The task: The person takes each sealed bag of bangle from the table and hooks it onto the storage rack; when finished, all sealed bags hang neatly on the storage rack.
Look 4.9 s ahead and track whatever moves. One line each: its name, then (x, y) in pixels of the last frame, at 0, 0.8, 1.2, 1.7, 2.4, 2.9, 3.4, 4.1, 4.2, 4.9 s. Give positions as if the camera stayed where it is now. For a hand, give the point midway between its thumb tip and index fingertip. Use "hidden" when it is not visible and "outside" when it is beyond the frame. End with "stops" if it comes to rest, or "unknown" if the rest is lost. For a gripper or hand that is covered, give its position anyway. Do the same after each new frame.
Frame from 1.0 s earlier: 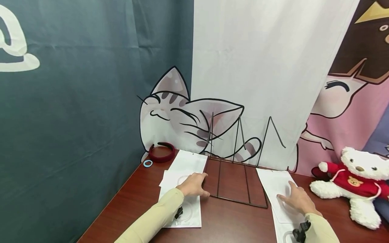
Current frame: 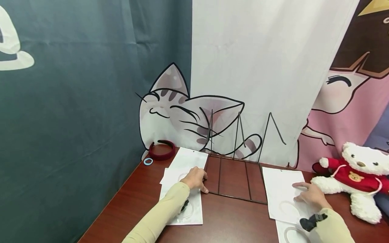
white sealed bag with bangle: (286, 191) (292, 190) (292, 193) (292, 185) (285, 172) (278, 158) (276, 151) (272, 140) (266, 141) (266, 141)

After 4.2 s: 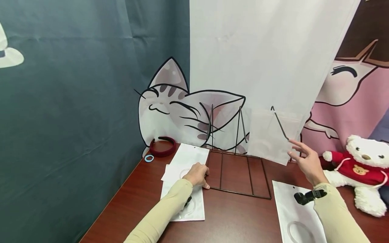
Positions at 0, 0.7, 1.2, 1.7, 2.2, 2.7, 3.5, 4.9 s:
white sealed bag with bangle: (298, 217) (298, 217) (298, 217) (306, 220) (305, 215) (297, 208) (283, 197) (253, 168)
right hand: (289, 146) (311, 186) (310, 195) (310, 194) (305, 183) (296, 172) (287, 164) (260, 143)

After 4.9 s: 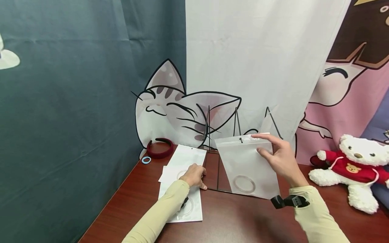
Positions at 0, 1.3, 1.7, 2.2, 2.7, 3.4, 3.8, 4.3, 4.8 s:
white sealed bag with bangle: (248, 166) (238, 146) (239, 146) (242, 142) stops
left hand: (205, 183) (205, 183) (205, 183) (206, 183) (201, 179) (179, 163) (180, 163) (177, 158) (178, 162)
right hand: (256, 143) (249, 127) (249, 125) (256, 149) (257, 182) (257, 190) (256, 191) (258, 189) (261, 188)

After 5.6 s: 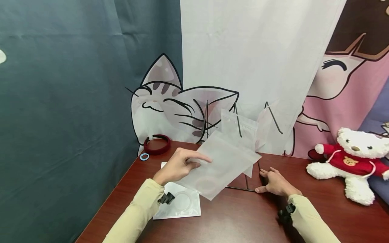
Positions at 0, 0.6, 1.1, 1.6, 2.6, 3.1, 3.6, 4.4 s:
white sealed bag with bangle: (216, 164) (219, 157) (220, 151) (222, 146) (225, 141) (226, 137) (227, 132) (229, 133)
left hand: (204, 164) (211, 155) (213, 148) (214, 144) (219, 138) (219, 134) (216, 136) (189, 160)

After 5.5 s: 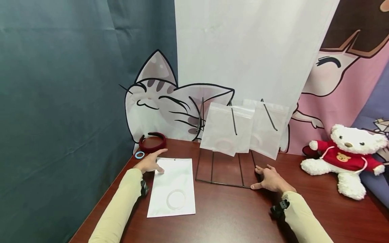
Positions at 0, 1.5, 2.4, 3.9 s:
white sealed bag with bangle: (173, 186) (178, 176) (191, 161) (202, 139)
left hand: (164, 163) (172, 155) (181, 148) (193, 126)

